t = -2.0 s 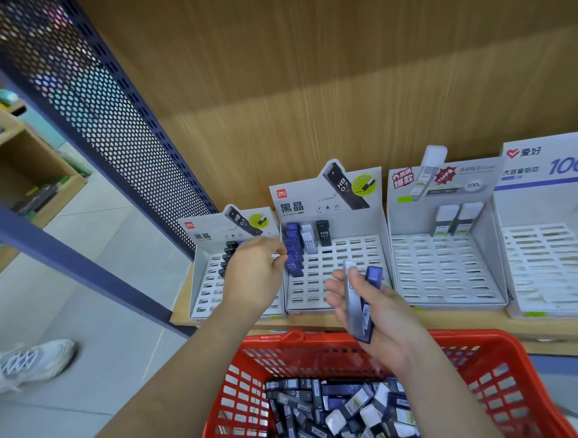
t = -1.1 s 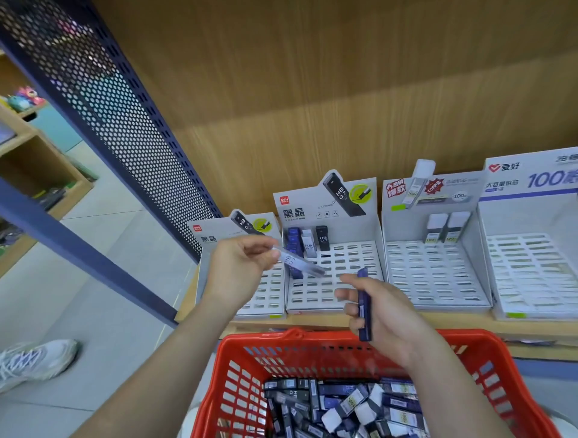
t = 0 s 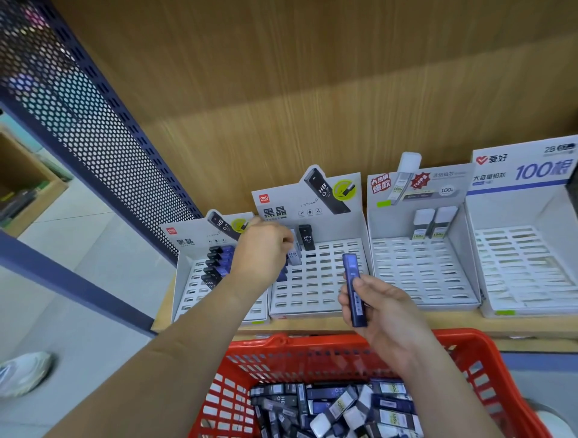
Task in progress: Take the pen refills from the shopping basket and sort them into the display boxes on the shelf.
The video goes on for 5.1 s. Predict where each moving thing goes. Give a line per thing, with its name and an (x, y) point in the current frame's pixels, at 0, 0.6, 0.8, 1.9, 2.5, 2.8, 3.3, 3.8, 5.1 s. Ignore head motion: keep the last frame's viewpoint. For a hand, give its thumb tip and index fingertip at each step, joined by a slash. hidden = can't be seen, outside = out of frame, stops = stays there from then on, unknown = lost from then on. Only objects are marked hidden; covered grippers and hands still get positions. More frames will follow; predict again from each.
blue refill case: (354, 290) (305, 305) (232, 288) (276, 278) stops
black HB refill case: hidden hidden hidden hidden hidden hidden hidden outside (264, 372)
black HB refill case: hidden hidden hidden hidden hidden hidden hidden (320, 418) (359, 411)
blue refill case: hidden hidden hidden hidden hidden hidden hidden outside (380, 394)
left hand: (279, 240)/(285, 247) (274, 288)/(272, 284) (205, 268)/(207, 261) (264, 269)/(270, 263) (293, 429)/(304, 412) outside/(294, 401) outside (317, 437)/(311, 436) (262, 351)/(270, 337)
right hand: (349, 282)/(340, 280) (304, 294)/(295, 304) (290, 301)/(280, 301) (311, 309)/(308, 277) (390, 412)/(383, 392) outside/(393, 381) outside outside (321, 402)/(321, 388)

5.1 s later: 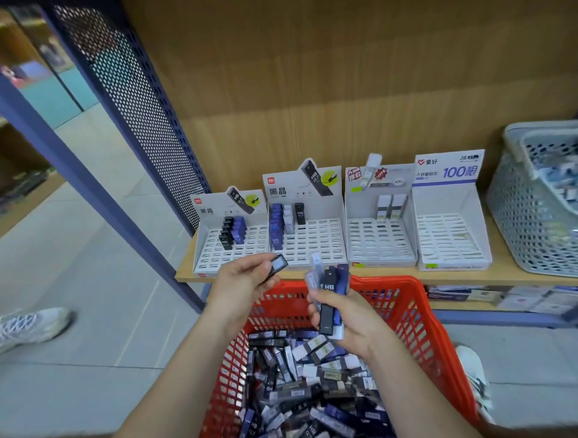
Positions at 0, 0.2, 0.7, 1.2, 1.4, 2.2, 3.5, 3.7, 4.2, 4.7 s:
black HB refill case: (274, 267) (294, 260) (292, 270) (234, 235) (216, 237) (222, 247) stops
translucent pale refill case: (317, 267) (307, 251) (307, 236) (265, 229) (265, 235) (258, 246) (273, 236) (277, 217) (289, 227) (289, 226)
translucent pale refill case: (312, 283) hidden hidden hidden hidden (266, 250) (295, 244) (321, 241) (328, 235) (322, 235)
black HB refill case: (328, 301) (312, 288) (312, 268) (277, 250) (278, 251) (274, 261) (305, 254) (332, 254) stops
blue refill case: (340, 291) (326, 279) (327, 259) (287, 241) (285, 241) (282, 249) (313, 245) (340, 244) (347, 242) (344, 240)
white-capped clear refill case: (337, 325) (317, 317) (318, 296) (288, 272) (290, 269) (285, 265) (313, 263) (339, 262) (343, 260) (341, 257)
left hand: (270, 265)/(276, 256) (288, 259)/(299, 246) (302, 267)/(292, 245) (226, 222)/(226, 219) (209, 229)/(211, 230) (217, 241)/(216, 240) (263, 223)/(264, 221) (266, 207)/(270, 207) (283, 222)/(286, 224) (280, 215)/(283, 219)
right hand: (305, 294)/(305, 291) (291, 276)/(292, 273) (293, 255)/(291, 254) (255, 243)/(257, 250) (259, 247)/(263, 255) (256, 254)/(255, 256) (286, 242)/(282, 249) (313, 247)/(310, 247) (319, 239)/(318, 241) (316, 240)/(318, 239)

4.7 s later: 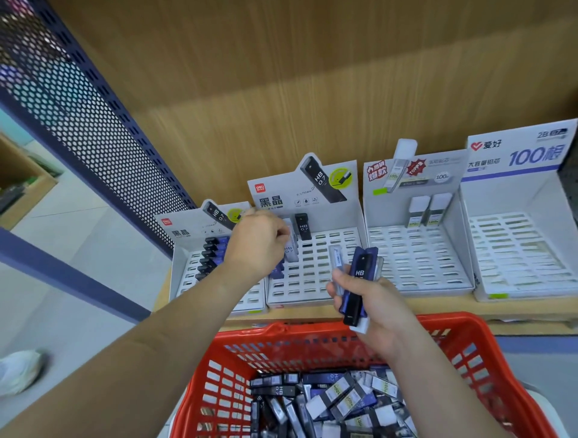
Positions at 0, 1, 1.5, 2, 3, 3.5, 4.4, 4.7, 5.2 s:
translucent pale refill case: (337, 266) (300, 281) (264, 261) (392, 216) (231, 232) (182, 251) (194, 248) stops
black HB refill case: (357, 289) (328, 281) (337, 290) (453, 273) (355, 273) (260, 303) (248, 304) (239, 300) (243, 267)
blue refill case: (369, 271) (339, 262) (353, 278) (468, 268) (372, 278) (279, 293) (264, 294) (260, 290) (290, 280)
white-capped clear refill case: (368, 298) (345, 290) (353, 306) (470, 292) (374, 304) hidden hidden hidden (296, 306)
left hand: (276, 234)/(281, 240) (294, 260)/(297, 258) (247, 250)/(248, 248) (377, 210)/(378, 201) (214, 212)/(225, 212) (163, 242)/(175, 239) (190, 240)/(194, 240) (188, 241)/(200, 239) (226, 260)/(235, 239)
right hand: (329, 273)/(332, 271) (296, 269)/(304, 267) (324, 273)/(314, 263) (436, 254)/(432, 261) (345, 255)/(344, 271) (254, 283)/(251, 284) (239, 287)/(244, 284) (233, 285)/(235, 290) (258, 265)/(249, 272)

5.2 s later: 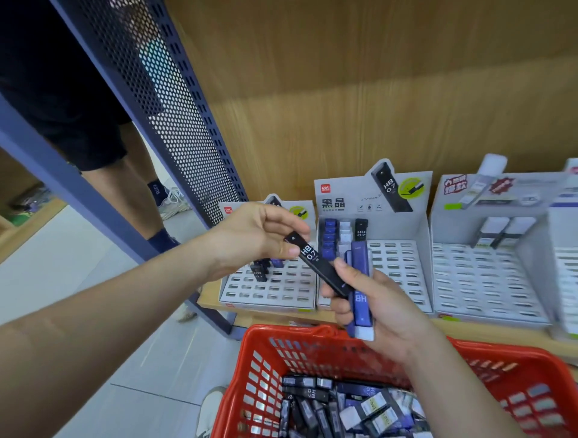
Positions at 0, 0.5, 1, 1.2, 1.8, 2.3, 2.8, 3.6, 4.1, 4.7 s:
black HB refill case: (319, 264) (303, 324) (241, 276) (245, 278) (254, 278) (255, 275) stops
blue refill case: (351, 280) (381, 305) (350, 309) (347, 307) (325, 305) (317, 307) (349, 294) (322, 274) (326, 276) (330, 276)
blue refill case: (361, 284) (387, 299) (362, 310) (361, 309) (344, 315) (340, 311) (380, 299) (389, 295) (381, 297) (380, 285)
white-capped clear refill case: (366, 312) (397, 320) (371, 316) (370, 316) (351, 317) (350, 311) (387, 304) (400, 308) (393, 308) (395, 305)
left hand: (296, 255)/(306, 236) (279, 312)/(290, 304) (228, 269)/(234, 265) (233, 267)/(240, 265) (246, 266)/(254, 266) (311, 290)/(316, 283) (346, 292)/(338, 288) (316, 266)/(316, 262) (315, 260)/(320, 253) (332, 263)/(335, 263)
right hand: (331, 264)/(317, 270) (359, 295)/(352, 291) (335, 293)/(332, 285) (334, 294)/(331, 289) (315, 303)/(315, 299) (314, 291)/(309, 292) (348, 278)/(352, 282) (382, 282)/(372, 274) (371, 286)/(369, 280) (376, 278)/(368, 266)

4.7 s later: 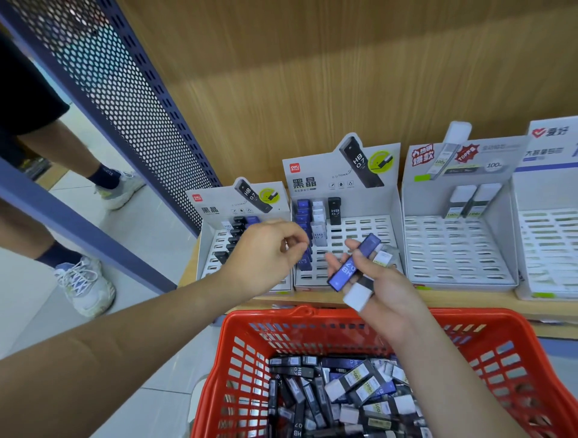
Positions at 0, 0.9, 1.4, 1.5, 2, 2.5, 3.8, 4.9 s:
blue refill case: (353, 262) (331, 275) (324, 278) (318, 287) (298, 270) (288, 258) (297, 262) (303, 268)
white-capped clear refill case: (368, 280) (359, 283) (355, 275) (348, 282) (351, 286) (356, 276) (378, 276) (360, 266)
left hand: (304, 244)/(307, 244) (304, 261)/(307, 253) (313, 252)/(315, 241) (313, 258)/(321, 241) (276, 270)/(280, 269) (271, 253)/(274, 249) (301, 254)/(301, 244) (300, 256)/(296, 255)
right hand: (349, 255)/(341, 244) (323, 267)/(316, 267) (316, 259)/(315, 259) (309, 266)/(304, 268) (318, 270)/(316, 258) (333, 269)/(334, 254) (363, 259)/(355, 254) (363, 242)/(341, 258)

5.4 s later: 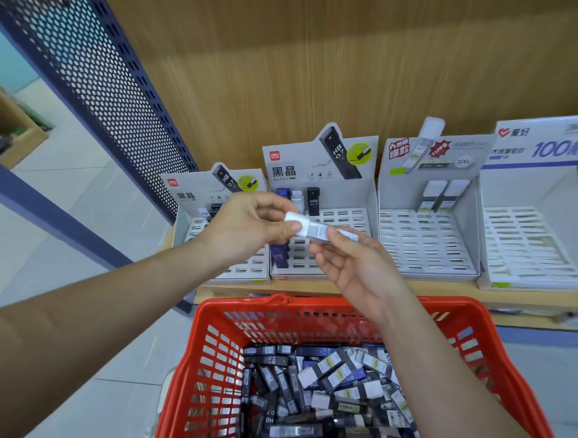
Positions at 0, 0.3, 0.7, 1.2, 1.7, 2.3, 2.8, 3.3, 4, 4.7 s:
white-capped clear refill case: (320, 230) (314, 225) (361, 180) (415, 197) (414, 196) (420, 196) (413, 185) (412, 192) (424, 198) (416, 197)
left hand: (299, 229)/(298, 212) (303, 216)/(303, 212) (363, 171)/(353, 173) (420, 185)/(404, 190) (418, 180)/(412, 177) (402, 191)/(434, 180) (403, 179)/(399, 173) (425, 184)/(399, 179) (435, 190)/(407, 187) (400, 190)/(404, 188)
right hand: (322, 231)/(321, 226) (327, 227)/(320, 234) (420, 257)/(420, 240) (416, 271)/(411, 260) (418, 266)/(413, 254) (413, 260)/(415, 237) (410, 251)/(413, 223) stops

